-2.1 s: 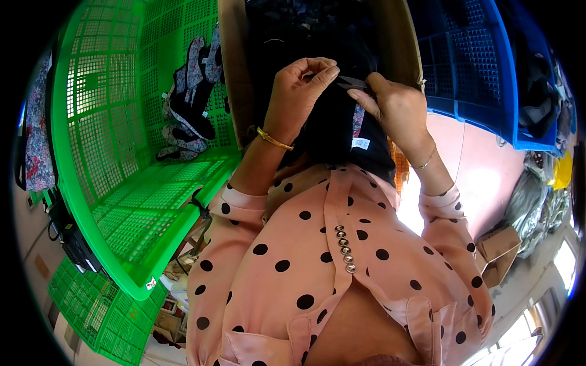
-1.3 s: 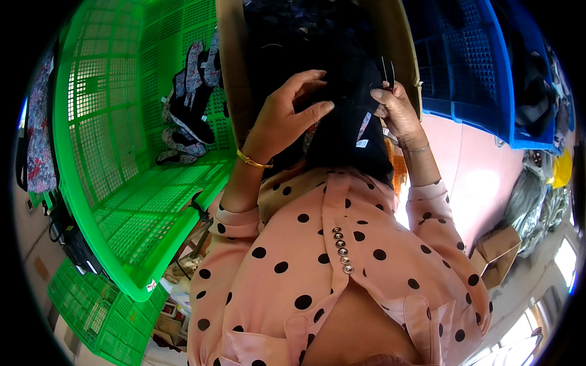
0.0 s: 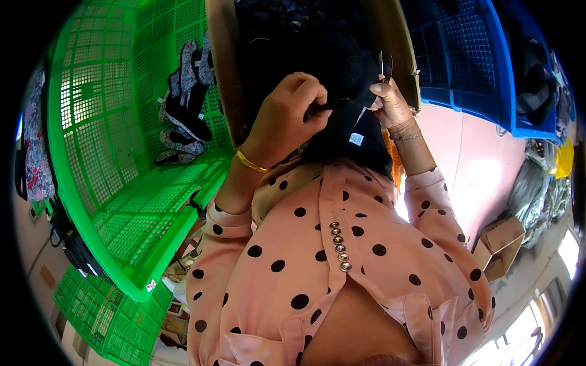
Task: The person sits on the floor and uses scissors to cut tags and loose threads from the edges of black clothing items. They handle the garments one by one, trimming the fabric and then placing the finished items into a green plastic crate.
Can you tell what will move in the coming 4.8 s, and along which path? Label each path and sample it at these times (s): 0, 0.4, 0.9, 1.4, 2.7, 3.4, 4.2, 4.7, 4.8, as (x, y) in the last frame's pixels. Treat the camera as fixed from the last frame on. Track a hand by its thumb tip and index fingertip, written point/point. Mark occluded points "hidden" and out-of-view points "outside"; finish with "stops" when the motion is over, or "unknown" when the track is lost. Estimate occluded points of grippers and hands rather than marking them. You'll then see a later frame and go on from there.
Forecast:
small metal thread snips: (385, 73) (388, 46) (373, 143) (389, 139) (384, 130) (352, 103) (381, 129) (382, 154) (374, 159)
floral-lined black fabric shoe upper: (348, 105) (336, 104) (315, 123) (347, 151) (341, 136) (306, 100) (325, 105) (370, 175) (371, 182)
left hand: (322, 108)/(318, 97) (317, 100)/(314, 94) (282, 112)/(288, 103) (333, 140)/(335, 128) (315, 136)/(316, 128) (277, 92)/(296, 80) (355, 151)/(332, 122) (360, 197)/(351, 170) (362, 210)/(365, 185)
right hand: (367, 85)/(378, 86) (366, 56)/(386, 72) (352, 157)/(361, 118) (371, 151)/(368, 135) (370, 138)/(373, 130) (338, 104)/(345, 96) (363, 138)/(371, 135) (368, 160)/(362, 135) (363, 180)/(361, 150)

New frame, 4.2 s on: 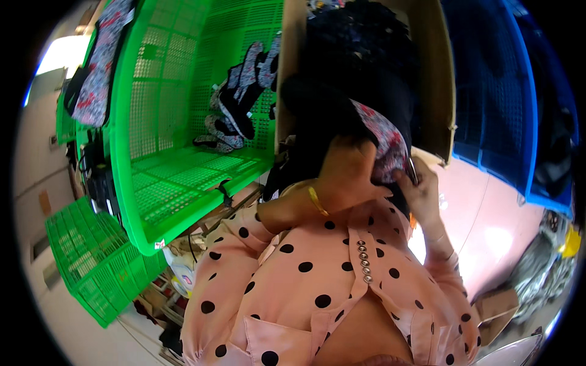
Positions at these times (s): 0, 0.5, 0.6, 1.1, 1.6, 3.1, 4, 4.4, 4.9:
small metal thread snips: (412, 169) (409, 188) (400, 191) (410, 193) (404, 88) (561, 143) (420, 104) (414, 103) (406, 95)
floral-lined black fabric shoe upper: (371, 135) (393, 205) (393, 211) (385, 213) (385, 102) (560, 119) hidden hidden hidden
floral-lined black fabric shoe upper: hidden hidden hidden hidden hidden hidden hidden (280, 86) (335, 104)
left hand: (386, 183)/(373, 151) (379, 223)/(378, 198) (379, 233)/(387, 213) (381, 219)/(383, 199) (379, 97)/(379, 85) (261, 82)/(256, 69) (297, 104)/(293, 105) (289, 99)/(283, 97) (320, 151)/(331, 141)
right hand: (395, 173)/(402, 172) (395, 191)/(396, 168) (387, 206)/(392, 181) (392, 213)/(383, 200) (387, 100)/(391, 103) (564, 141)/(551, 137) (416, 107)/(413, 117) (405, 104)/(407, 114) (389, 93)/(387, 89)

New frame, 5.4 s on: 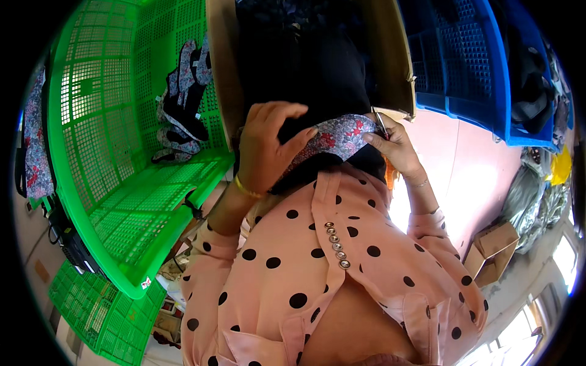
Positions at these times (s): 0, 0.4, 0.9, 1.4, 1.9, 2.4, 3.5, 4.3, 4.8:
small metal thread snips: (381, 124) (380, 137) (364, 128) (377, 141) (410, 99) (377, 82) (398, 72) (365, 138) (361, 133)
floral-lined black fabric shoe upper: (330, 142) (334, 149) (338, 151) (331, 150) (331, 113) (307, 101) (282, 99) (321, 140) (303, 136)
left hand: (308, 128)/(304, 113) (341, 123)/(341, 119) (340, 110)/(332, 114) (318, 98)/(319, 93) (338, 116)/(341, 72) (297, 81)/(292, 56) (226, 103)/(239, 90) (349, 122)/(343, 110) (359, 112)/(353, 107)
right hand: (362, 137)/(358, 121) (366, 145)/(363, 126) (358, 140)/(378, 133) (362, 153)/(365, 137) (393, 99)/(379, 100) (351, 74)/(356, 78) (409, 71)/(382, 95) (370, 145)/(361, 156) (357, 140)/(358, 144)

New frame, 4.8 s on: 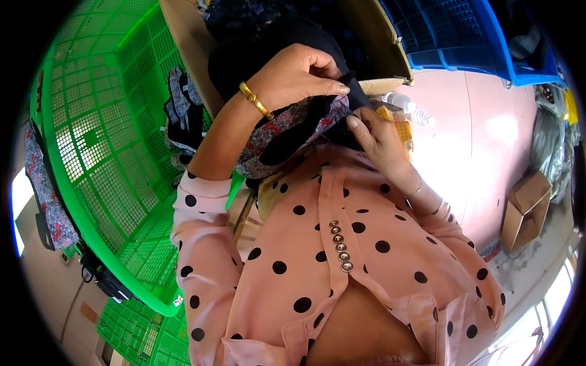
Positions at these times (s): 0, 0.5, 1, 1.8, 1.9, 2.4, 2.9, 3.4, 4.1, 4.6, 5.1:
small metal thread snips: (353, 112) (348, 105) (360, 87) (403, 74) (371, 98) (337, 109) (398, 61) (355, 148) (331, 148) (336, 122) (354, 85)
floral-lined black fabric shoe upper: (293, 131) (290, 136) (295, 129) (308, 119) (310, 121) (312, 135) (339, 139) (334, 188) (318, 175) (317, 173) (299, 159)
left hand: (340, 91)/(333, 88) (352, 98)/(345, 95) (298, 46)/(286, 28) (309, 121)/(307, 105) (308, 121)/(306, 106) (315, 124)/(318, 112) (331, 144)/(329, 137) (311, 175)/(323, 159) (320, 210)/(323, 182) (318, 187)/(319, 160) (291, 173)/(301, 135)
right hand: (348, 120)/(354, 124) (335, 114)/(338, 122) (356, 97)/(352, 106) (396, 73)/(393, 71) (363, 106)/(374, 90) (334, 123)/(354, 106) (400, 75)/(393, 93) (356, 198)/(333, 175) (346, 197)/(321, 155) (327, 154)/(323, 140) (333, 105)/(328, 92)

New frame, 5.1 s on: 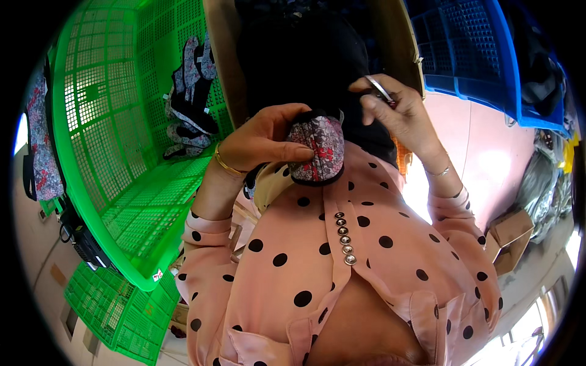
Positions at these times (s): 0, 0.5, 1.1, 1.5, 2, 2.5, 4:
small metal thread snips: (381, 91) (342, 139) (350, 135) (336, 84) (362, 90) (385, 85) (375, 69)
floral-lined black fabric shoe upper: (317, 148) (321, 164) (326, 158) (313, 97) (326, 100) (325, 99) (341, 97)
left hand: (308, 159)/(323, 125) (319, 168)/(323, 147) (324, 197)/(333, 164) (304, 91)/(301, 77) (304, 85)/(306, 75) (297, 82)/(302, 69) (324, 56)/(319, 52)
right hand: (359, 105)/(355, 92) (341, 199)/(330, 149) (350, 191)/(336, 147) (330, 94)/(335, 81) (368, 86)/(370, 76) (383, 90)/(386, 93) (369, 76)/(373, 86)

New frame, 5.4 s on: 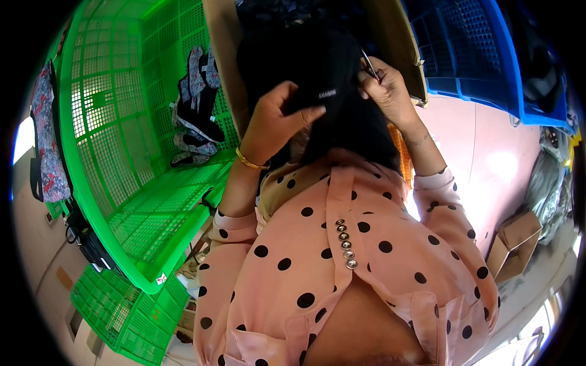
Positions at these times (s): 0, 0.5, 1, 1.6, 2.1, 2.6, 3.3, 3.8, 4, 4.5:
small metal thread snips: (371, 67) (369, 150) (348, 142) (379, 161) (384, 153) (351, 49) (355, 63) (349, 47) outside (352, 35)
floral-lined black fabric shoe upper: (322, 96) (307, 117) (309, 111) (362, 180) (357, 180) (339, 71) (332, 84) (334, 66) (424, 0) hidden
left hand: (315, 109)/(305, 91) (280, 105)/(288, 95) (349, 149)/(328, 127) (355, 211)/(347, 189) (350, 187)/(349, 170) (325, 63)/(320, 54) (313, 88)/(318, 57) (311, 50)/(310, 37) (246, 40)/(242, 36) (235, 134)/(235, 134)
right hand: (355, 75)/(355, 76) (352, 155)/(359, 122) (348, 142)/(350, 127) (375, 207)/(373, 167) (361, 181)/(363, 179) (336, 72)/(344, 60) (345, 82)/(352, 63) (352, 55)/(366, 52) outside (355, 37)/(346, 51)

